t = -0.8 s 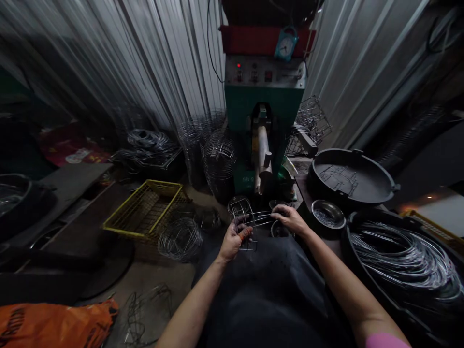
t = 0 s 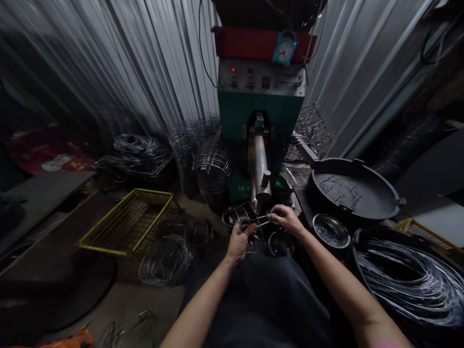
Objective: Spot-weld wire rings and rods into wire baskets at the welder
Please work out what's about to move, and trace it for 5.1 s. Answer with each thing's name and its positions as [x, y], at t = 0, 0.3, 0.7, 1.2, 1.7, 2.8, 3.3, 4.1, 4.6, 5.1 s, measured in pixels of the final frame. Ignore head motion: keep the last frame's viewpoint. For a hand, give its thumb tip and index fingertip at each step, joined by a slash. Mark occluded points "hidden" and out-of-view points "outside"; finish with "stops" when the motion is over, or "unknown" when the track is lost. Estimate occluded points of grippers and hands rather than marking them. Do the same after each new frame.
wire basket frame: [254, 224] [255, 225] [256, 225] [258, 227] [256, 224] [256, 227] [247, 259] [250, 311] [251, 295] [255, 272]
left hand: [255, 224]/[250, 221] [257, 222]/[250, 219] [256, 220]/[251, 218] [254, 220]/[252, 217] [252, 215]/[249, 215] [252, 208]/[250, 210] [216, 253]/[219, 253] [235, 239]/[239, 230] [245, 236]/[248, 229] unknown
right hand: [267, 215]/[271, 217] [268, 212]/[271, 214] [267, 210]/[270, 212] [274, 220]/[278, 220] [268, 216]/[273, 218] [266, 207]/[271, 211] [288, 248]/[284, 235] [270, 245]/[263, 235] [266, 233]/[263, 233] [266, 220]/[261, 217]

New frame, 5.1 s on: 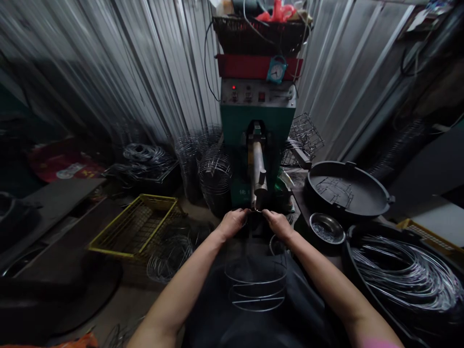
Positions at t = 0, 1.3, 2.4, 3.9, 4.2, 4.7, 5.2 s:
wire basket frame: [255, 264] [258, 260] [253, 255] [241, 278] [242, 265] [241, 252] [243, 254]
short metal rod: hidden hidden hidden hidden hidden [292, 263] [273, 236]
right hand: [265, 217]/[260, 214] [264, 213]/[261, 214] [289, 235]/[282, 239] [324, 228]/[323, 227] [329, 227]/[325, 227] [292, 262]/[291, 263] [276, 237]/[275, 242]

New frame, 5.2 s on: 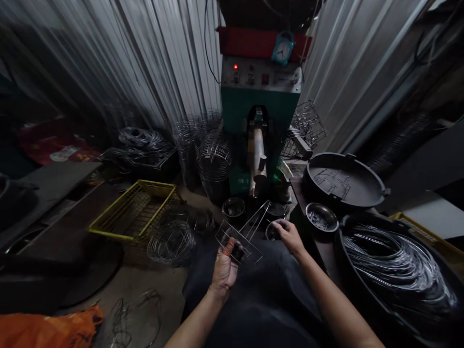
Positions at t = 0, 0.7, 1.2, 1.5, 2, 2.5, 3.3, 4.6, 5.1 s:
wire basket frame: [241, 238] [241, 225] [240, 219] [240, 216] [238, 218] [237, 218] [247, 241] [244, 234] [237, 240]
short metal rod: [270, 222] [261, 208] [258, 202] [258, 200] hidden hidden hidden hidden hidden
short metal rod: hidden hidden hidden hidden hidden hidden hidden [275, 219] [259, 220]
left hand: [233, 240]/[232, 239] [234, 228]/[232, 225] [235, 219]/[233, 217] [236, 214]/[234, 213] [235, 215]/[233, 216] [232, 209]/[230, 210] [255, 277]/[254, 263] [242, 242]/[236, 233] [234, 251]/[230, 241]
right hand: [274, 223]/[273, 228] [264, 208]/[262, 214] [262, 202]/[262, 209] [262, 199]/[261, 205] [255, 226]/[251, 227] [252, 225]/[248, 227] [272, 217]/[266, 219] [278, 220]/[276, 223] [262, 221]/[262, 227]

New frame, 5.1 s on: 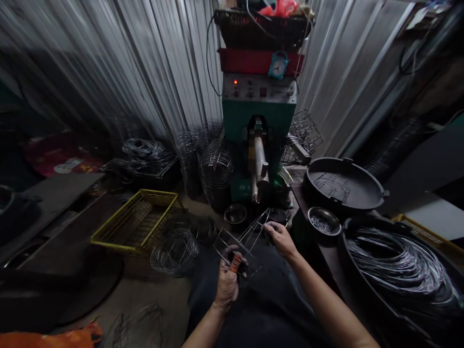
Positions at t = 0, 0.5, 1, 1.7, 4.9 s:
wire basket frame: [241, 245] [242, 236] [241, 228] [241, 228] [213, 160]
short metal rod: [262, 224] [262, 217] [261, 208] [259, 205] hidden
left hand: [239, 256]/[234, 246] [240, 243]/[236, 239] [241, 230]/[237, 228] [243, 224]/[238, 223] [164, 242]/[167, 241]
right hand: [265, 225]/[265, 232] [265, 217]/[263, 223] [264, 208]/[263, 213] [262, 211]/[260, 211] [291, 251]/[282, 248]

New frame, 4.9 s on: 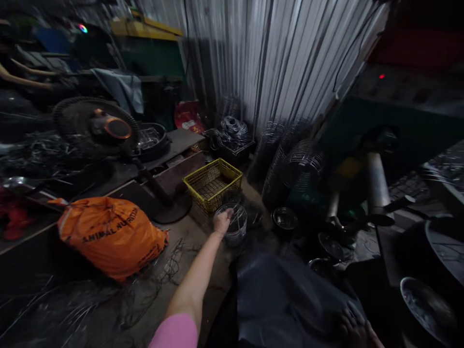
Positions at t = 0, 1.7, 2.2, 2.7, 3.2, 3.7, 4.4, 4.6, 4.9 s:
wire basket frame: [234, 218] hidden hidden [324, 277] [321, 268] [318, 275] [306, 255] [316, 255] [318, 247]
wire ring: hidden hidden hidden outside [374, 286] [342, 283] [356, 274] [349, 270] [344, 259]
right hand: [367, 318]/[348, 301] outside unknown

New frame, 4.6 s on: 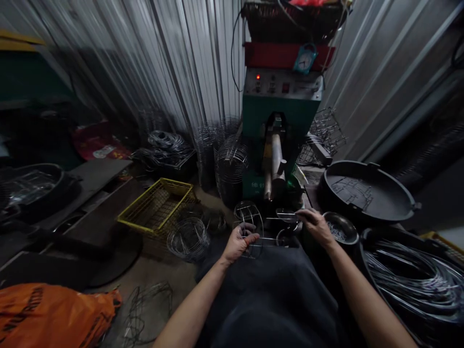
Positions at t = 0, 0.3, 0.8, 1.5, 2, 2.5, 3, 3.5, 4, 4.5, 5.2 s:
wire basket frame: [249, 229] [253, 222] [258, 212] stops
wire ring: [274, 228] [272, 222] [275, 214] [275, 211] stops
left hand: [259, 234]/[254, 229] [263, 224]/[259, 220] [268, 216]/[263, 213] [268, 212]/[263, 210] [268, 211]/[263, 208] [268, 211]/[263, 208] [268, 210]/[263, 208] [268, 210]/[263, 207] [268, 210]/[263, 207] [264, 207]/[261, 206] [266, 201]/[264, 203]
right hand: [299, 216]/[296, 215] [285, 214]/[281, 214] [287, 207]/[284, 207] [288, 204]/[285, 204] [287, 202]/[284, 203] [288, 203]/[285, 203] [287, 203]/[285, 203] [287, 203]/[285, 203] [285, 210]/[284, 200] [288, 209]/[287, 208] [288, 205]/[286, 206]

